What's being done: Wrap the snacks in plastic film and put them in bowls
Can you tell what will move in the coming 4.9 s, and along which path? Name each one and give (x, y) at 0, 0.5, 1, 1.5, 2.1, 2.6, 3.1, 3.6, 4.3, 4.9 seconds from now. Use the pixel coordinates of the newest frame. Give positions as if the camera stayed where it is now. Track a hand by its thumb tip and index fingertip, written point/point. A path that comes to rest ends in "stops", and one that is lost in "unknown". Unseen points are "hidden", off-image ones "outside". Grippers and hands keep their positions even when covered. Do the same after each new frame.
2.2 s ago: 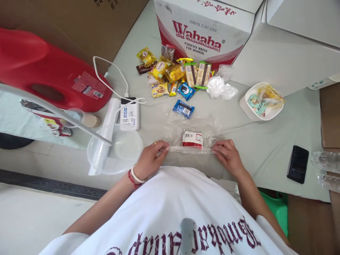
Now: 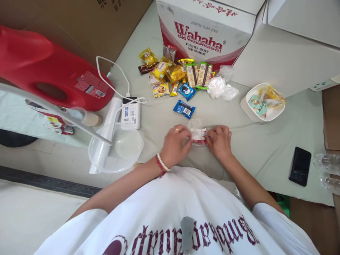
red and white snack packet: (198, 137) (200, 136) (201, 132) (203, 136) (224, 130) (254, 101) stops
clear plastic film sheet: (198, 135) (200, 135) (201, 131) (205, 136) (225, 129) (255, 100) stops
clear plastic film sheet: (230, 93) (230, 93) (230, 93) (230, 93) (230, 93) (230, 93) (228, 92) (199, 131) (198, 127) (194, 128)
left hand: (189, 140)/(191, 141) (193, 135)/(192, 126) (200, 136)/(204, 135) (200, 134)/(192, 128) (206, 151)/(209, 135) (184, 150)/(184, 143) (187, 143)/(186, 143) (199, 133)/(196, 137) (192, 138)/(189, 142) (175, 123)/(171, 128)
right hand: (207, 136)/(208, 137) (207, 137)/(203, 129) (201, 140)/(197, 140) (214, 139)/(213, 135) (233, 128)/(232, 125) (260, 94)/(263, 95) (231, 101)/(229, 101) (204, 134)/(206, 137) (205, 127)/(204, 133) (213, 136)/(215, 142)

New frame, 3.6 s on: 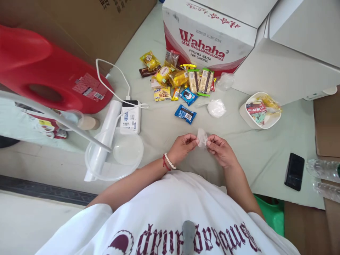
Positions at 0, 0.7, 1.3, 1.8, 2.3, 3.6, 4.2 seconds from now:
clear plastic film sheet: (202, 138) (202, 134) (197, 135) (197, 144) (203, 148) (207, 150) (206, 133)
left hand: (202, 140)/(198, 143) (195, 145)/(191, 148) (179, 129)/(174, 134) (192, 139)/(188, 146) (202, 150)/(202, 153) (180, 148)/(179, 143) (207, 151)/(203, 151)
right hand: (207, 141)/(208, 143) (208, 134)/(206, 140) (216, 143)/(216, 148) (210, 162)/(214, 167) (202, 151)/(203, 151) (223, 133)/(223, 134) (225, 139)/(226, 135)

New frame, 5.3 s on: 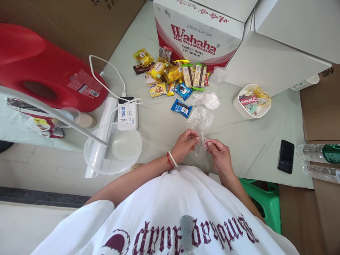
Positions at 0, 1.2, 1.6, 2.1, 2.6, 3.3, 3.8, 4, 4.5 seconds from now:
clear plastic film sheet: (200, 124) (195, 135) (192, 139) (195, 138) (203, 139) (198, 141) (200, 142) (198, 142) (197, 141)
green-edged wafer packets: (194, 76) (194, 76) (194, 76) (194, 76) (194, 76) (187, 72) (207, 80) (194, 89) (215, 86)
left hand: (203, 137)/(199, 138) (182, 124)/(178, 133) (170, 131)/(168, 125) (176, 117)/(178, 120) (187, 141)/(189, 134) (183, 149)/(184, 132) (184, 151)/(184, 130) (179, 151)/(178, 130) (178, 154)/(172, 129)
right hand: (208, 142)/(205, 142) (211, 129)/(210, 132) (216, 142)/(215, 143) (210, 123)/(209, 129) (207, 89)/(205, 92) (184, 82)/(195, 74) (202, 92)/(210, 85) (196, 98)/(197, 84) (207, 101)/(213, 89)

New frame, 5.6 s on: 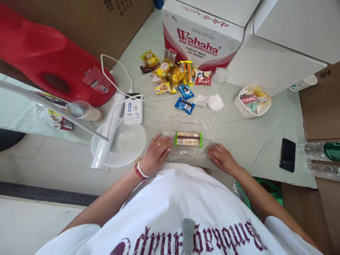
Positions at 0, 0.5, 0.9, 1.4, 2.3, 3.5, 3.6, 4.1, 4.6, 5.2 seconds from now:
clear plastic film sheet: (190, 140) (191, 132) (190, 131) (189, 133) (193, 143) (181, 138) (181, 138) (181, 136) (223, 119) (272, 98)
green-edged wafer packets: (189, 140) (189, 140) (189, 140) (188, 136) (185, 143) (181, 138) (182, 138) (181, 139) (221, 121) (272, 98)
left hand: (170, 152)/(174, 150) (167, 130)/(169, 129) (177, 139)/(178, 132) (179, 130)/(176, 129) (174, 148)/(168, 148) (177, 141)/(178, 131) (177, 140)/(181, 131) (181, 137)/(178, 140) (183, 140)/(184, 140) (182, 143)/(181, 142)
right hand: (210, 157)/(208, 158) (210, 133)/(212, 137) (193, 120)/(192, 118) (190, 126)/(187, 127) (191, 147)/(187, 140) (186, 142)/(181, 139) (187, 141)/(182, 137) (178, 151)/(179, 134) unknown

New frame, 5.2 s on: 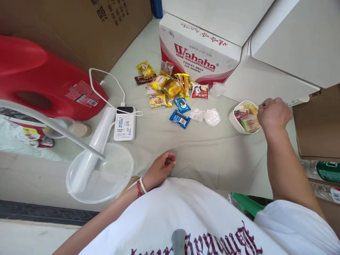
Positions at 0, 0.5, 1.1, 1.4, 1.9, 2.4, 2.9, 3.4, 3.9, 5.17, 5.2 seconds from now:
clear plastic film sheet: (197, 115) (200, 113) (192, 145) (186, 148) (187, 146) (192, 148) (187, 149) (193, 145) (185, 147) (189, 141) (189, 142)
white square bowl: (245, 118) (245, 118) (245, 118) (245, 118) (259, 120) (262, 121) stops
left hand: (177, 162)/(176, 160) (179, 155)/(178, 157) (191, 148)/(191, 149) (183, 147)/(183, 150) (184, 149)/(183, 150) (182, 150)/(189, 150) (189, 146)/(189, 144) (180, 143)/(177, 143) (184, 151)/(182, 150) (177, 144)/(175, 147) (177, 145)/(174, 146)
right hand: (255, 108)/(254, 111) (204, 115)/(202, 116) (196, 145)/(195, 145) (225, 134)/(229, 128) (266, 136)/(264, 132) (199, 142)/(195, 147) (191, 147)/(190, 146) (210, 140)/(211, 139) (187, 145)/(189, 146) (201, 145)/(201, 147) (201, 146)/(201, 148)

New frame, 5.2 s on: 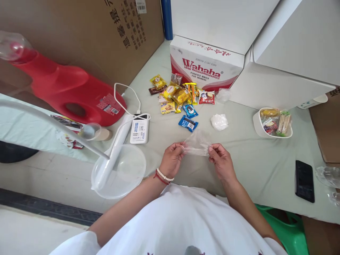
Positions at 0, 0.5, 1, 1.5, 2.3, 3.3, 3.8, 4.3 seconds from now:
clear plastic film sheet: (197, 144) (197, 151) (194, 148) (191, 148) (200, 150) (206, 157) (203, 152) (206, 164)
yellow cake packet: (181, 96) (181, 96) (181, 96) (181, 96) (181, 96) (181, 96) (185, 95) (200, 150)
left hand: (185, 147)/(183, 148) (191, 138)/(190, 145) (180, 138)/(181, 143) (175, 139)/(177, 145) (187, 140)/(182, 149) (189, 161)/(187, 144) (191, 163)/(184, 141) (186, 161)/(188, 147)
right hand: (209, 147)/(209, 150) (208, 165)/(206, 165) (211, 141)/(213, 141) (204, 145)/(205, 147) (212, 139)/(211, 141) (231, 131)/(231, 129) (192, 103)/(189, 96) (207, 158)/(202, 146)

